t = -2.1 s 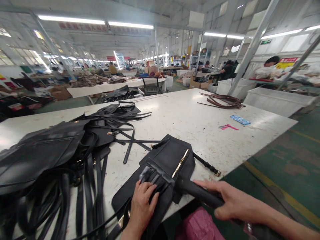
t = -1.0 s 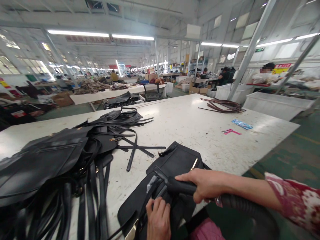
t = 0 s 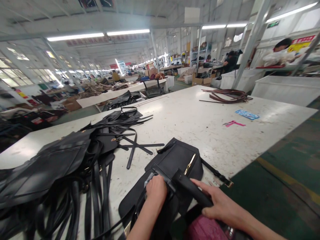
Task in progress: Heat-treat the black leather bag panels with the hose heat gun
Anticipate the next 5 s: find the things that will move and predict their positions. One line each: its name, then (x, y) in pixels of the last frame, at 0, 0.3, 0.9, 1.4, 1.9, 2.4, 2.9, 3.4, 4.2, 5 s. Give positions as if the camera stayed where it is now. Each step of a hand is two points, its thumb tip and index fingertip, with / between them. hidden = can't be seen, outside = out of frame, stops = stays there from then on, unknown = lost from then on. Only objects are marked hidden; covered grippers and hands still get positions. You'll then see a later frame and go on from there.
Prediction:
black hose heat gun: (194, 190) (198, 191) (196, 189) (175, 177) (189, 174) (252, 176) (258, 179) (249, 179) (227, 168) (200, 152)
black leather bag panel with gold trim: (164, 181) (165, 180) (164, 178) (163, 180) (164, 176) (162, 172) (166, 177) (167, 178) (165, 181) (165, 181)
left hand: (161, 184)/(164, 185) (164, 185)/(167, 183) (152, 179)/(153, 177) (147, 192)/(149, 183) (180, 196)/(179, 177) (189, 160)/(192, 153) (206, 180)/(205, 171) (207, 188)/(210, 179) (211, 191)/(209, 179) (208, 191)/(210, 186)
right hand: (207, 213)/(190, 180) (210, 213)/(191, 181) (215, 213)/(189, 181) (183, 193)/(170, 167) (194, 190)/(186, 163) (255, 190)/(253, 165) (267, 199)/(257, 167) (264, 203)/(241, 166) (234, 183)/(218, 158) (201, 159)/(191, 145)

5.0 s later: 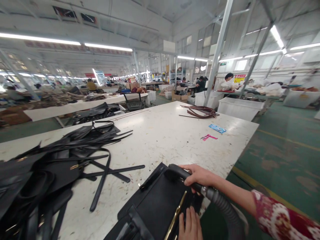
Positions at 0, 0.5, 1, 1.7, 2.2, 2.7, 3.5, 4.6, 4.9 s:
black hose heat gun: (186, 177) (176, 159) (167, 181) (146, 232) hidden hidden outside outside outside
black leather bag panel with gold trim: (145, 220) (145, 220) (144, 232) outside (145, 234) (138, 220) (133, 225) (130, 220) (131, 233)
left hand: (197, 224)/(198, 216) (200, 223)/(201, 221) outside outside/(112, 237) outside/(116, 231) (114, 232)/(112, 219) outside (170, 234)/(166, 229) outside
right hand: (187, 185)/(176, 168) (173, 164)/(170, 157) (167, 194)/(162, 171) outside/(137, 219) unknown

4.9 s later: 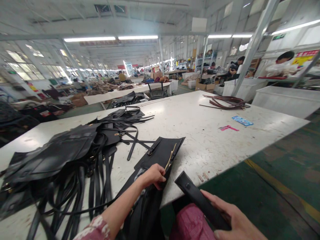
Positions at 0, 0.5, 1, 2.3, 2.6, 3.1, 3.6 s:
black hose heat gun: (202, 200) (179, 211) hidden (213, 189) (198, 190) (175, 175) (193, 182)
black leather bag panel with gold trim: (149, 175) (146, 181) (147, 173) (156, 184) (154, 184) stops
left hand: (167, 180)/(163, 180) (161, 181)/(159, 179) (159, 181)/(157, 180) (133, 179)/(137, 176) (135, 189)/(135, 181) (142, 191)/(141, 185) (135, 194)/(135, 187)
right hand: (216, 236)/(196, 192) outside/(175, 203) unknown

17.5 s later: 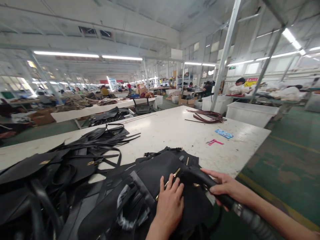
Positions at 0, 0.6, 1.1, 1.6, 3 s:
black hose heat gun: (207, 181) (212, 182) (227, 198) (194, 170) (186, 157)
black leather bag panel with gold buckles: (145, 190) (149, 184) (149, 195) (148, 197) (150, 201)
left hand: (184, 197)/(187, 186) (185, 204)/(188, 193) (177, 203)/(181, 186) (187, 212)/(186, 202) (188, 210)/(189, 204)
right hand: (211, 189)/(201, 169) (218, 193)/(205, 171) (246, 231)/(224, 188) (194, 179)/(184, 158) (182, 163)/(179, 146)

